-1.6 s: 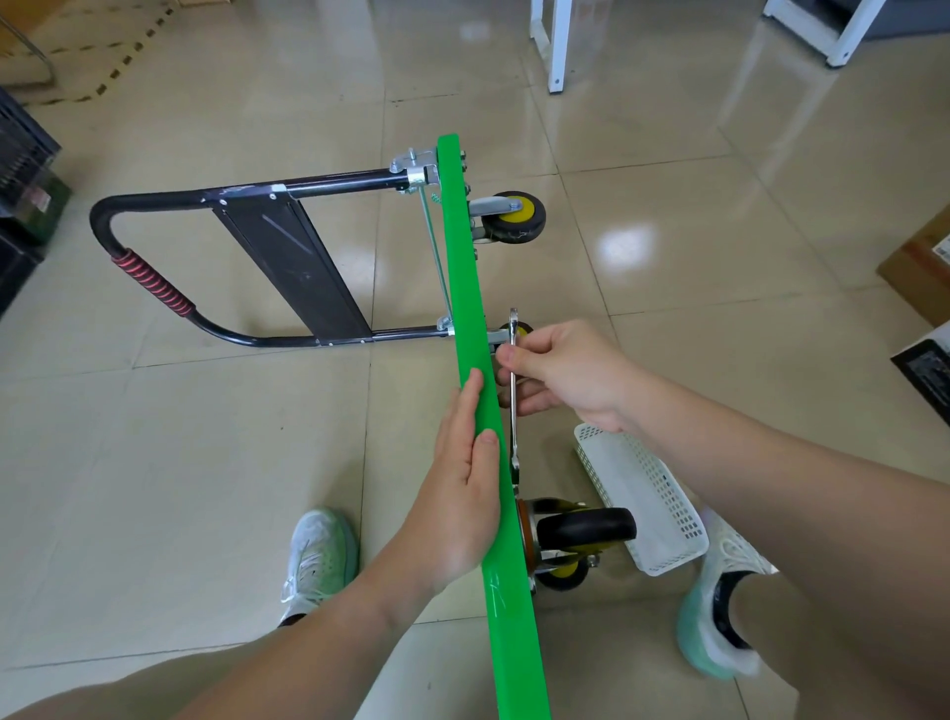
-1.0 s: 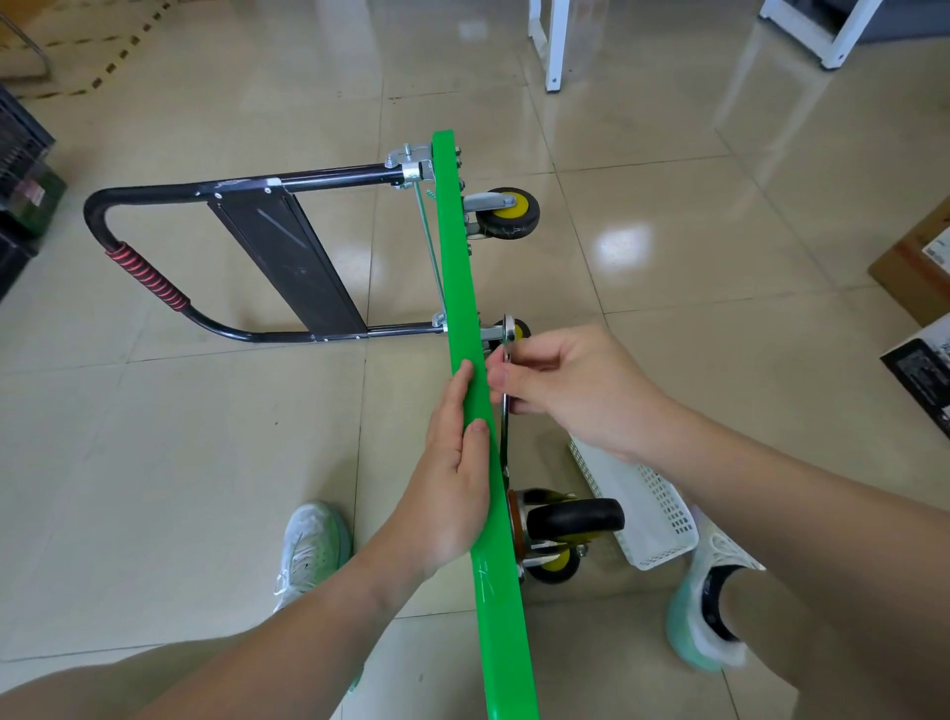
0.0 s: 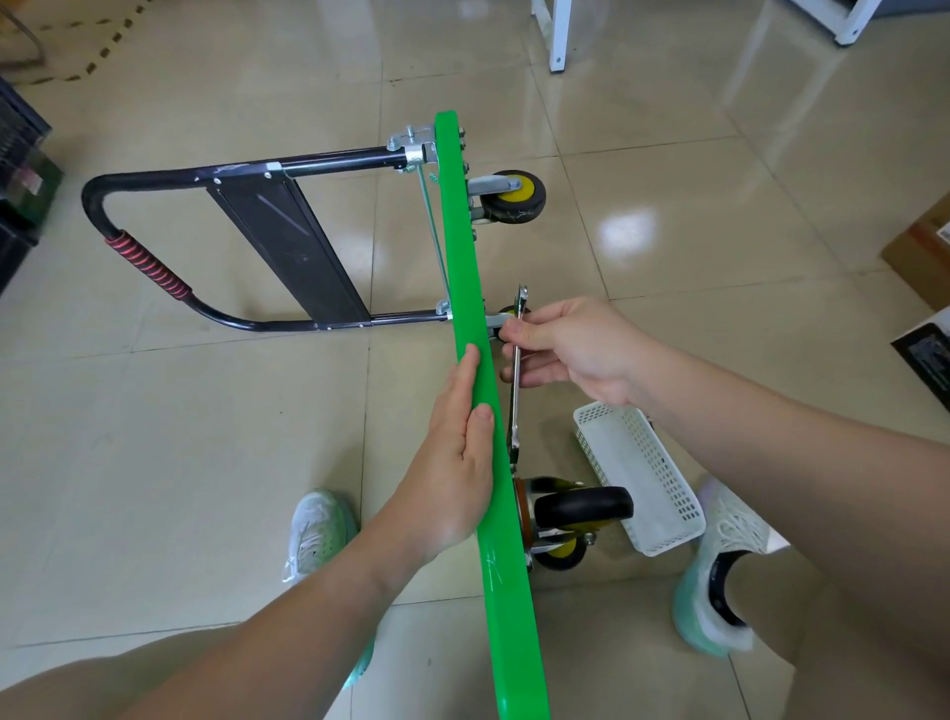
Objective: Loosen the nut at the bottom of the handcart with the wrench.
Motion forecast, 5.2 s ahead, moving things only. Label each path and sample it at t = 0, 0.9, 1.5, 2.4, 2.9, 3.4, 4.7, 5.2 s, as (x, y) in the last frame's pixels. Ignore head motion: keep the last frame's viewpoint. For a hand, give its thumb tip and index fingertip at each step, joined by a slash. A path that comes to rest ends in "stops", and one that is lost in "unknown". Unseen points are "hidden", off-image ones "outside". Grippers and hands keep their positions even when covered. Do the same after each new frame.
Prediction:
silver combination wrench: (517, 379) (571, 365) (514, 377) (544, 415) (533, 370) (510, 386) (528, 376) (515, 381)
right hand: (501, 329)/(496, 338) (566, 322)/(562, 323) (498, 330)/(493, 338) (527, 418)/(525, 390) (525, 323)/(522, 331) (492, 342)/(489, 349) (519, 329)/(515, 338) (499, 344)/(492, 347)

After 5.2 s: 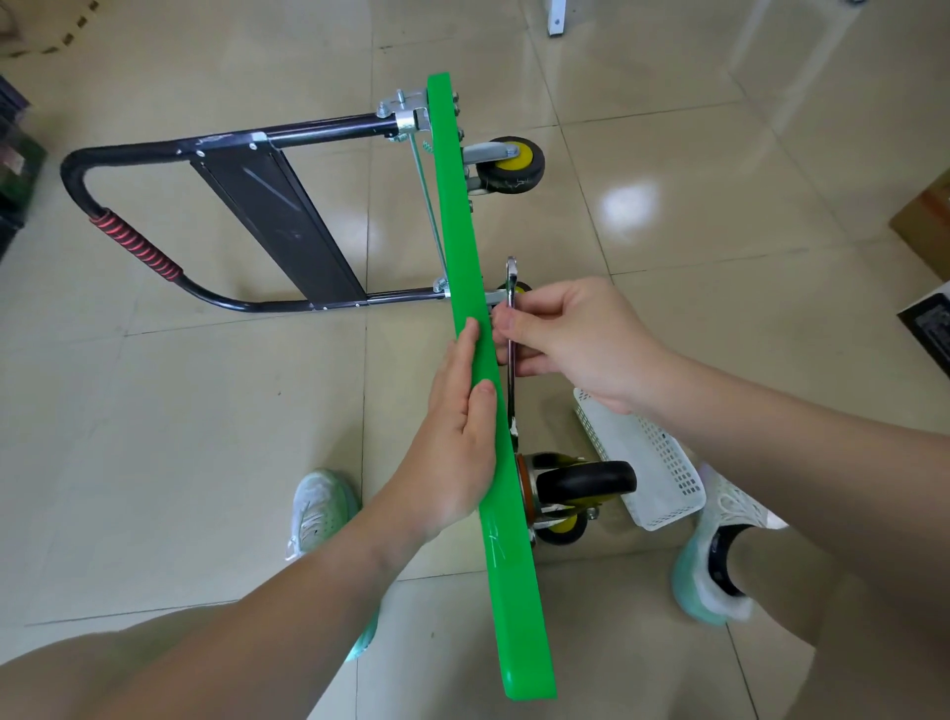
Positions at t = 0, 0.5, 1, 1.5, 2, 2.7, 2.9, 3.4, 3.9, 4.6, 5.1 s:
silver combination wrench: (512, 355) (557, 429) (539, 344) (519, 357) (545, 484) (532, 341) (511, 356) (529, 385) (589, 371) (514, 356) (540, 393)
right hand: (495, 317)/(488, 320) (538, 437)/(532, 401) (529, 301)/(522, 307) (504, 326)/(496, 318) (533, 460)/(512, 444) (524, 293)/(518, 296) (495, 313)/(490, 321) (511, 385)/(506, 359) (578, 359)/(578, 335) (497, 315)/(488, 320) (518, 409)/(515, 389)

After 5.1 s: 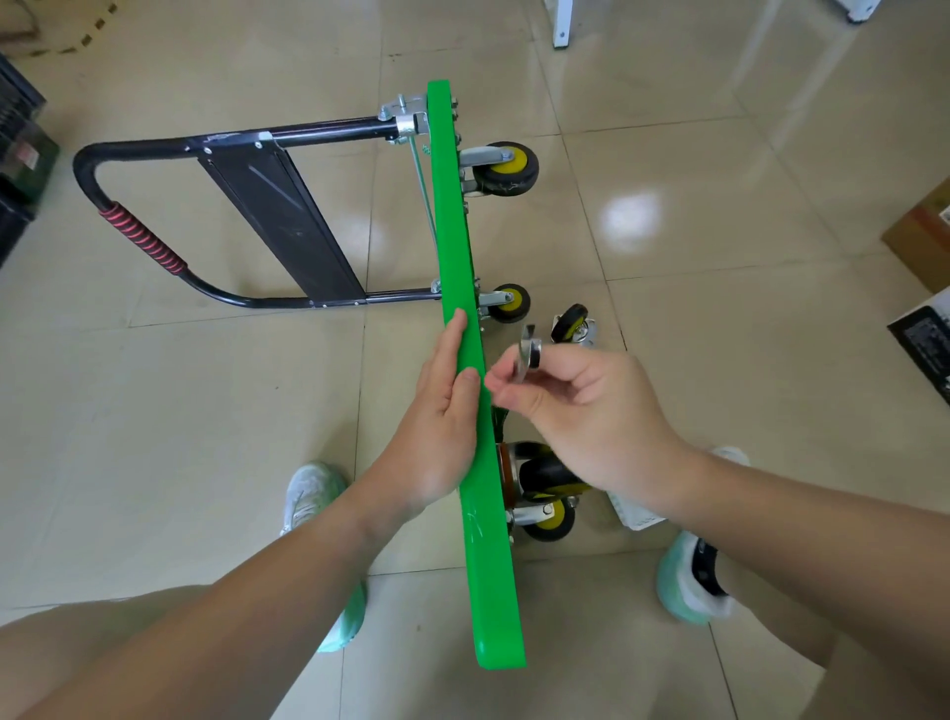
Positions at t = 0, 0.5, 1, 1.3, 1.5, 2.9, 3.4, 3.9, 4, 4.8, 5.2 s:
silver combination wrench: (517, 379) (564, 341) (502, 344) (505, 346) (517, 372) (510, 350) (559, 393) (523, 341) (512, 345) (511, 342) (523, 342)
right hand: (496, 393)/(492, 373) (553, 334)/(552, 310) (486, 316)/(480, 318) (492, 332)/(484, 321) (499, 382)/(494, 361) (494, 346)/(487, 326) (542, 406)/(537, 376) (510, 318)/(505, 317) (497, 319)/(492, 321) (494, 319)/(491, 318) (512, 315)/(511, 317)

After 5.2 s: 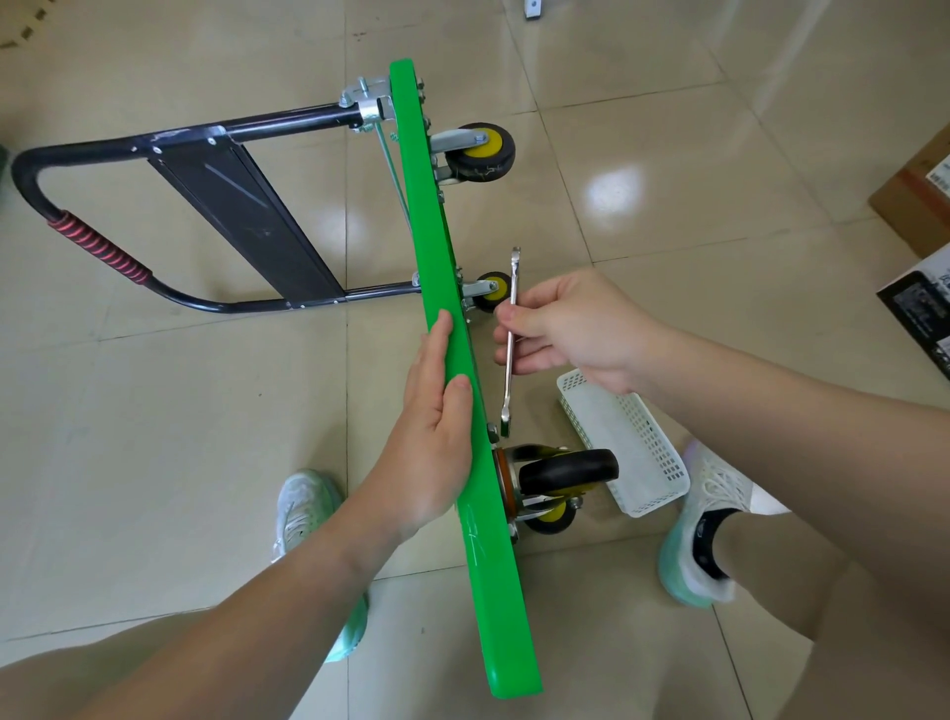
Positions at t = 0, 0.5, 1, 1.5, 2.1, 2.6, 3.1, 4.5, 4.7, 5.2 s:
silver combination wrench: (511, 343) (497, 363) (488, 363) (510, 384) (518, 342) (489, 367) (487, 378) (495, 370) (495, 371) (482, 363)
left hand: (456, 374)/(443, 310) (457, 375)/(444, 311) (458, 376)/(444, 313) (458, 373)/(444, 312) (456, 375)/(445, 313) (459, 374)/(446, 314) (470, 372)/(446, 312) (474, 371)/(439, 301) (475, 372)/(438, 300) (468, 367)/(430, 296)
right hand: (497, 315)/(495, 316) (478, 332)/(484, 336) (471, 332)/(468, 337) (497, 403)/(486, 379) (508, 315)/(505, 321) (478, 346)/(476, 354) (470, 364)/(473, 363) (480, 351)/(469, 347) (481, 350)/(470, 343) (470, 338)/(461, 338)

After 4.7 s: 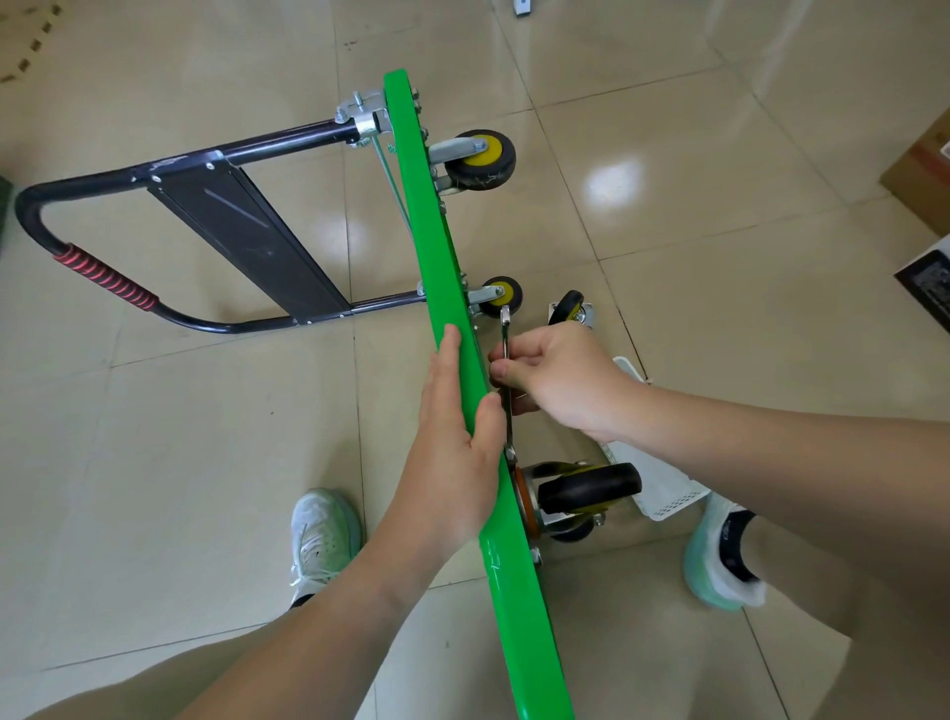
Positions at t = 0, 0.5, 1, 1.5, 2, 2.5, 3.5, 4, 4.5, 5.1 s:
silver combination wrench: (508, 386) (494, 378) (499, 371) (502, 375) (488, 369) (484, 357) (479, 362) (498, 361) (493, 385) (489, 384)
left hand: (488, 392)/(447, 320) (481, 386)/(437, 315) (484, 376)/(440, 305) (479, 370)/(439, 301) (467, 365)/(430, 294) (460, 343)/(424, 273) (449, 331)/(417, 272) (453, 331)/(420, 274) (458, 333)/(423, 269) (458, 338)/(425, 276)
right hand: (492, 366)/(482, 359) (480, 353)/(471, 353) (483, 352)/(471, 346) (487, 355)/(476, 348) (473, 351)/(462, 349) (465, 327)/(461, 327) (463, 336)/(453, 334) (490, 334)/(496, 336) (481, 368)/(484, 374) (475, 366)/(478, 370)

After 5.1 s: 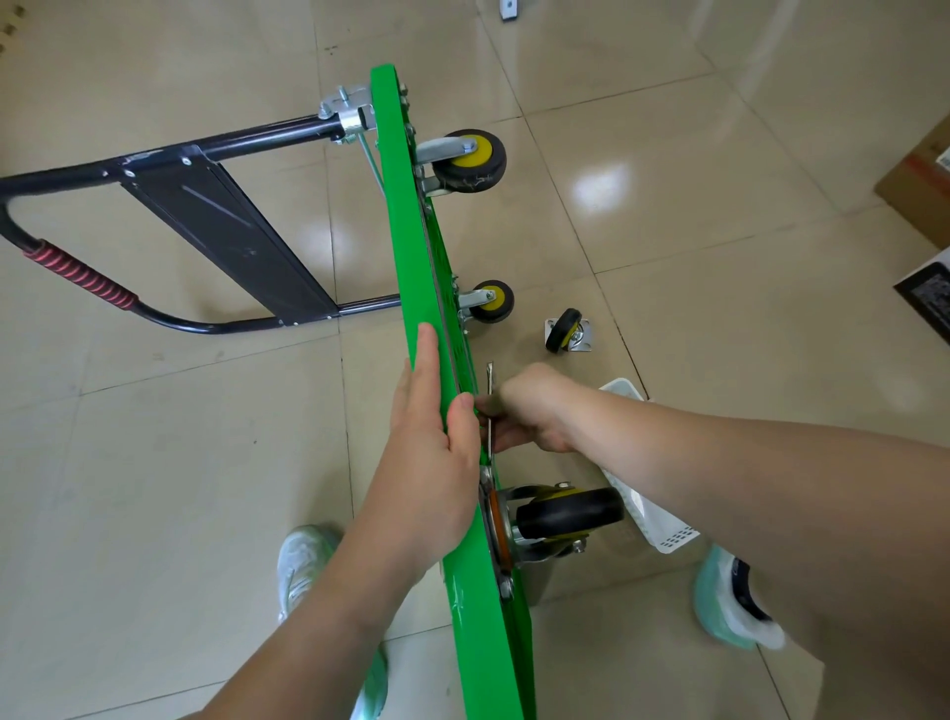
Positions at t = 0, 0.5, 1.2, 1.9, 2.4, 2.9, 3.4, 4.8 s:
right hand: (475, 405)/(477, 406) (479, 406)/(478, 406) (483, 391)/(485, 391) (473, 415)/(467, 417) (465, 397)/(467, 411) (463, 370)/(469, 391) (448, 376)/(451, 397) (464, 359)/(468, 391)

